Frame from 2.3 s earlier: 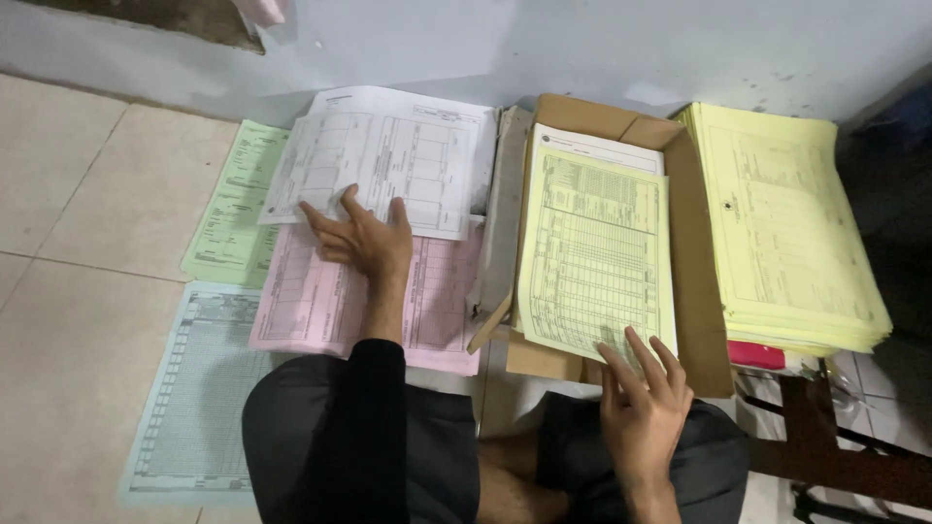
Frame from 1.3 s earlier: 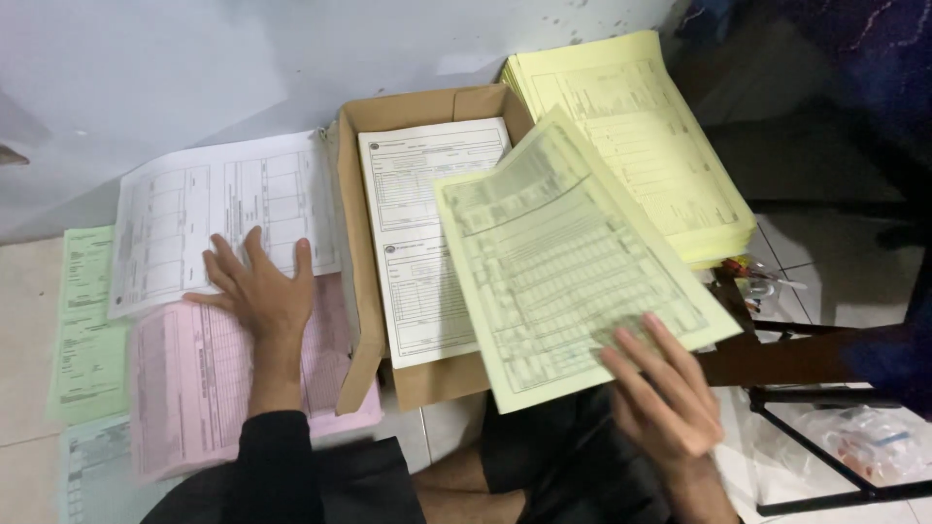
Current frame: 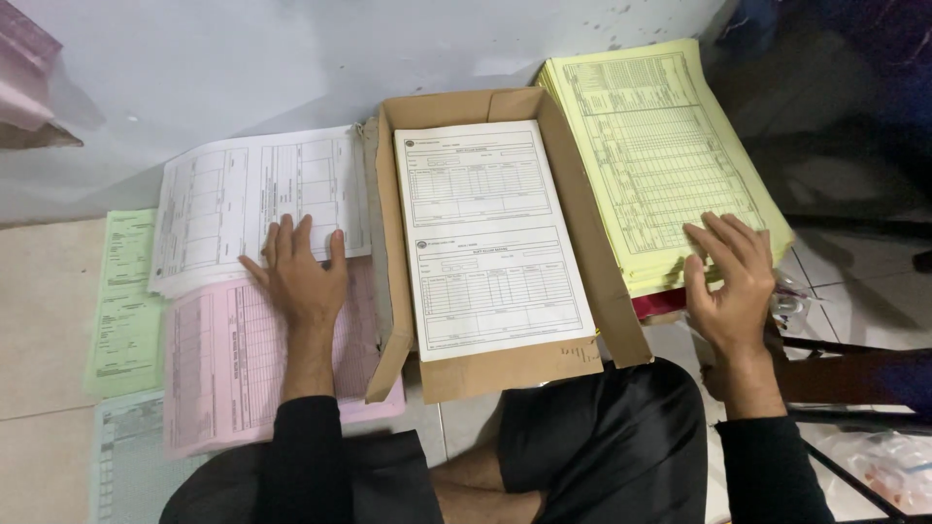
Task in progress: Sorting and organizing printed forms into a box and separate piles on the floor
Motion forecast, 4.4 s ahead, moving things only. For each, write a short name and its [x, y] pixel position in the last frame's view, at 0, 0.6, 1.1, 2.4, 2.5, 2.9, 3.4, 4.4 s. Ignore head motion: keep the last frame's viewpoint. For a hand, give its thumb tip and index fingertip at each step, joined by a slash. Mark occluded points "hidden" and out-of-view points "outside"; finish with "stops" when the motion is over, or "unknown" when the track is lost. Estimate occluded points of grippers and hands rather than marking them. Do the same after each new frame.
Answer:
white form with two tables: [489, 236] [489, 236] [489, 236] [454, 233] [454, 234] [457, 228] [483, 222] [188, 230]
yellow form with round logo: hidden hidden hidden hidden hidden [448, 324] [477, 249] [479, 236]
left hand: [338, 237]/[307, 220] [343, 237]/[306, 220] [354, 238]/[305, 215] [349, 252]/[311, 222] [351, 254]/[315, 224] [351, 251]/[311, 218] [342, 224]/[310, 197] [232, 275]/[163, 269]
right hand: [693, 259]/[691, 232] [690, 271]/[704, 228] [512, 368]/[498, 319] [538, 332]/[509, 319] [541, 334]/[507, 320] [519, 330]/[498, 310] [570, 306]/[565, 290] [486, 352]/[483, 332]

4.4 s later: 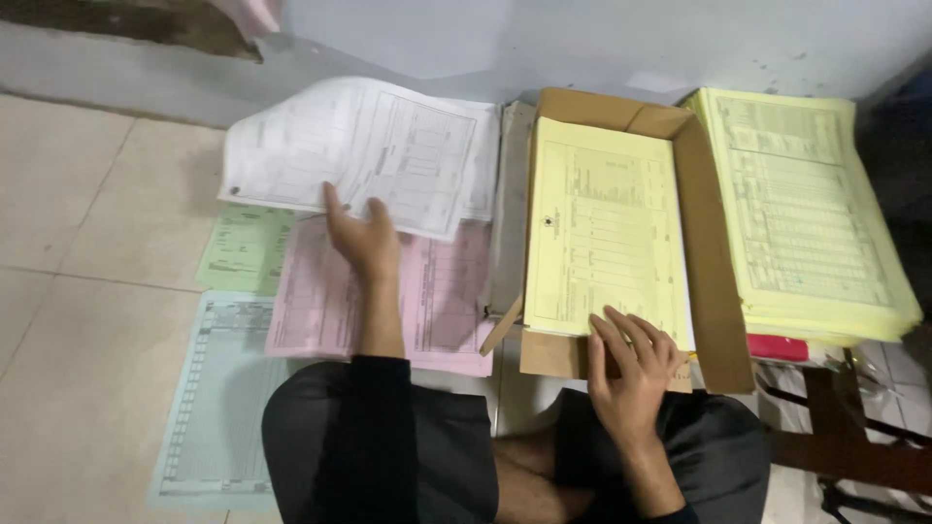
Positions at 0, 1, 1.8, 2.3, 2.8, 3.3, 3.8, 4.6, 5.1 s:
white form with two tables: [354, 157] [368, 157] [394, 152] stops
yellow form with round logo: [606, 233] [606, 233] [606, 233] [608, 232] [608, 233] [636, 238] [819, 245] [799, 199] [801, 203]
left hand: [377, 207]/[320, 186] [415, 204]/[365, 173] [449, 196]/[411, 169] [464, 199]/[420, 168] [473, 211]/[433, 175] [473, 216]/[438, 175] [465, 214]/[433, 182] stops
right hand: [593, 337]/[596, 317] [593, 336]/[595, 320] [591, 338]/[595, 319] [621, 345]/[614, 322] [621, 344]/[619, 325] [665, 313]/[647, 318] [860, 367]/[872, 364] [825, 308]/[825, 293] [834, 303]/[833, 289]

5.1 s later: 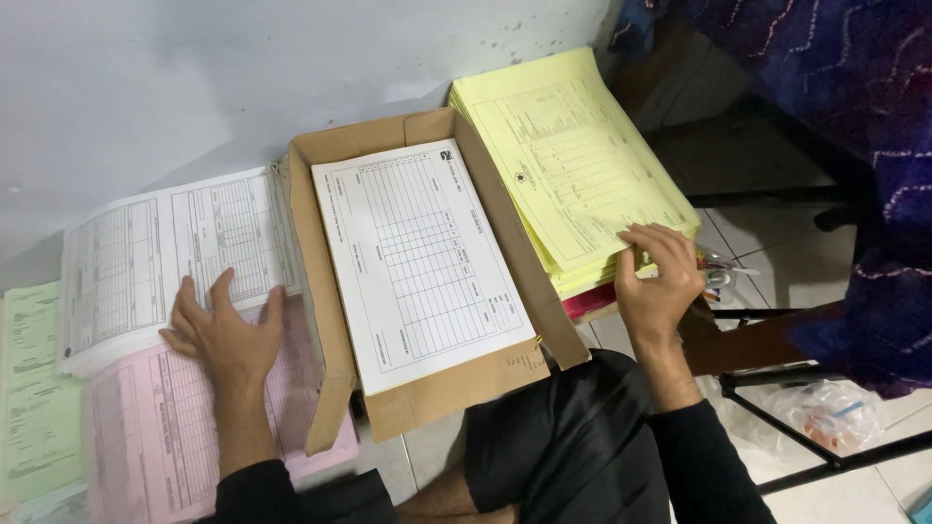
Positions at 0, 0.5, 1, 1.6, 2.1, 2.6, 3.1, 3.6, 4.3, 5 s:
white form with single table and black logo: [419, 262] [419, 262] [419, 262] [419, 262] [419, 262] [415, 260] [386, 322] [52, 258] [164, 282] [174, 257]
left hand: [278, 292]/[232, 275] [280, 293]/[232, 273] [284, 285]/[226, 257] [422, 373]/[432, 324] [415, 384]/[426, 345] [428, 360]/[433, 355] [338, 312]/[302, 263] [85, 332]/[15, 330] [227, 292]/[134, 331] [248, 266]/[155, 291]
right hand: [632, 247]/[624, 236] [576, 246]/[581, 205] [563, 245]/[563, 222] [558, 256]/[558, 227] [462, 365]/[452, 328] [490, 349]/[465, 334] [483, 394]/[471, 393] [471, 378]/[456, 354] [451, 338]/[445, 324] [453, 339]/[445, 324]

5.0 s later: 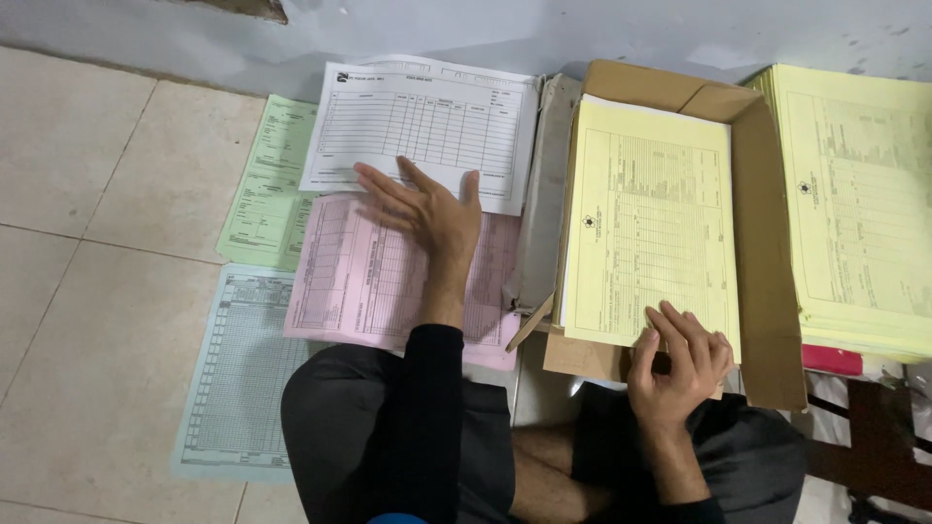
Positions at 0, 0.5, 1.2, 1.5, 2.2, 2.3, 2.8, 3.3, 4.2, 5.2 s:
white form with single table and black logo: [422, 135] [427, 132] [442, 131] stops
yellow form with round logo: [651, 230] [651, 230] [651, 230] [651, 230] [654, 225] [652, 225] [677, 261] [906, 249] [855, 202] [864, 200]
white form with dense grid: hidden hidden hidden hidden hidden hidden [680, 147] [680, 147] [712, 225] [698, 247]
left hand: [476, 171]/[398, 158] [488, 180]/[436, 158] [497, 179]/[454, 142] [593, 217]/[592, 185] [597, 333]/[626, 325] [602, 330]/[624, 326] [641, 411]/[658, 364] [605, 349]/[635, 306] [609, 324]/[639, 309] [738, 303]/[673, 224]
right hand: [652, 329]/[652, 311] [652, 326]/[646, 313] [649, 321]/[645, 308] [653, 326]/[650, 310] [669, 352]/[681, 326] [676, 356]/[686, 327] [787, 327]/[760, 325] outside outside [775, 342]/[755, 331]

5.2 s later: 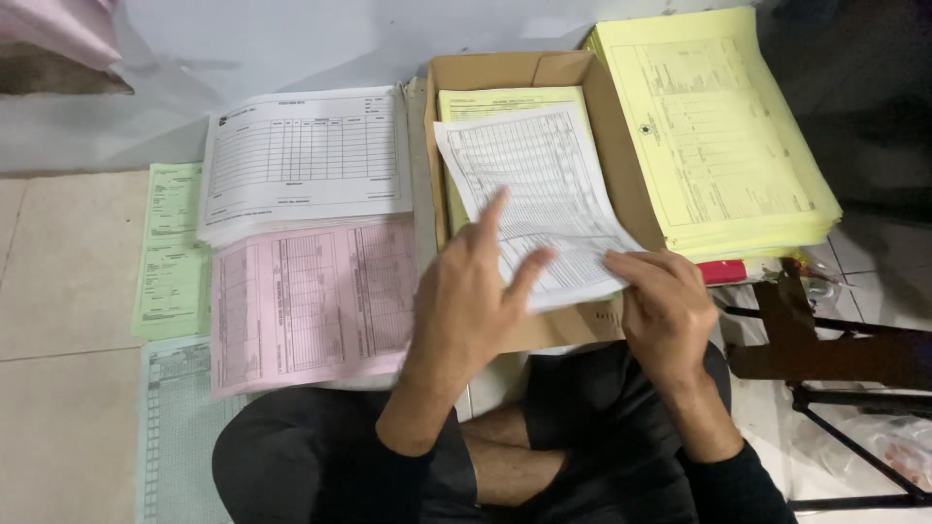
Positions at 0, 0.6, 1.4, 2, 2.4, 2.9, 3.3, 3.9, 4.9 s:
white form with dense grid: [534, 204] [443, 226] [276, 192] [299, 173] [298, 167] [306, 166] stops
yellow form with three tables: [510, 102] [510, 102] [510, 102] [510, 102] [510, 102] [510, 102] [510, 102] [536, 193] [725, 151]
left hand: [549, 246]/[499, 190] [416, 217]/[410, 165] [327, 209]/[251, 218] [351, 204]/[293, 196] [352, 194]/[295, 187] [381, 187]/[331, 165] [458, 203]/[445, 169] [511, 297]/[521, 297] [494, 330]/[505, 279]
right hand: [630, 269]/[608, 265] [569, 325]/[568, 289] [538, 315]/[536, 284] [541, 315]/[541, 285] [543, 315]/[544, 287] [525, 322]/[529, 269] [557, 309]/[538, 290] [603, 282]/[591, 275] [820, 229]/[816, 208]

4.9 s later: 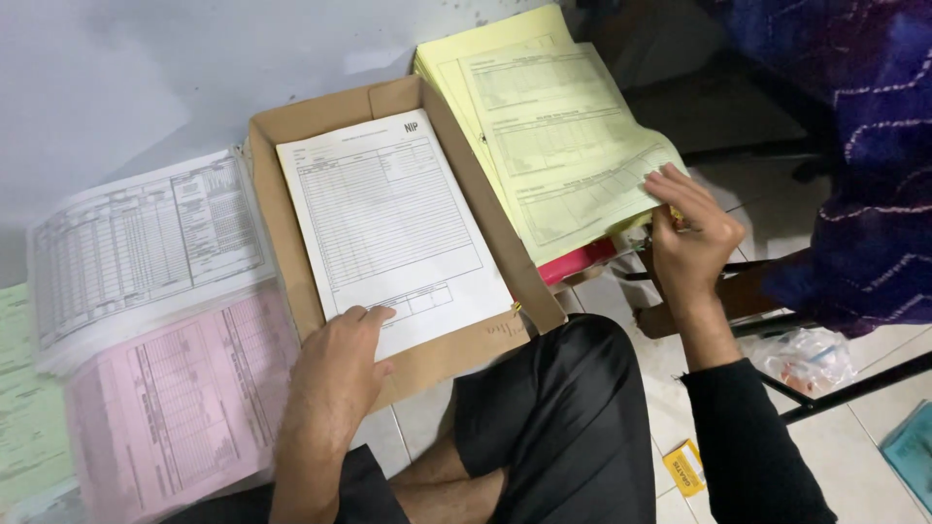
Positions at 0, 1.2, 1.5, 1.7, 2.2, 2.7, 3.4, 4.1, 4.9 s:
yellow form with three tables: [564, 146] [548, 114] stops
white lined form with NP logo: [390, 230] [397, 223] [383, 217] [388, 223] [392, 264] [151, 263] [144, 247] stops
left hand: [385, 373]/[386, 317] [388, 336]/[409, 331] [373, 333]/[404, 321] [388, 322]/[408, 314] [311, 259]/[300, 226] [110, 311]/[14, 284] [164, 284]/[64, 294] [168, 276]/[105, 274] [221, 255]/[180, 252]
right hand: [657, 202]/[646, 185] [539, 285]/[514, 260] [464, 315]/[442, 298] [468, 315]/[452, 310] [488, 332]/[479, 340] [441, 334]/[426, 316] [413, 326]/[407, 316] stops

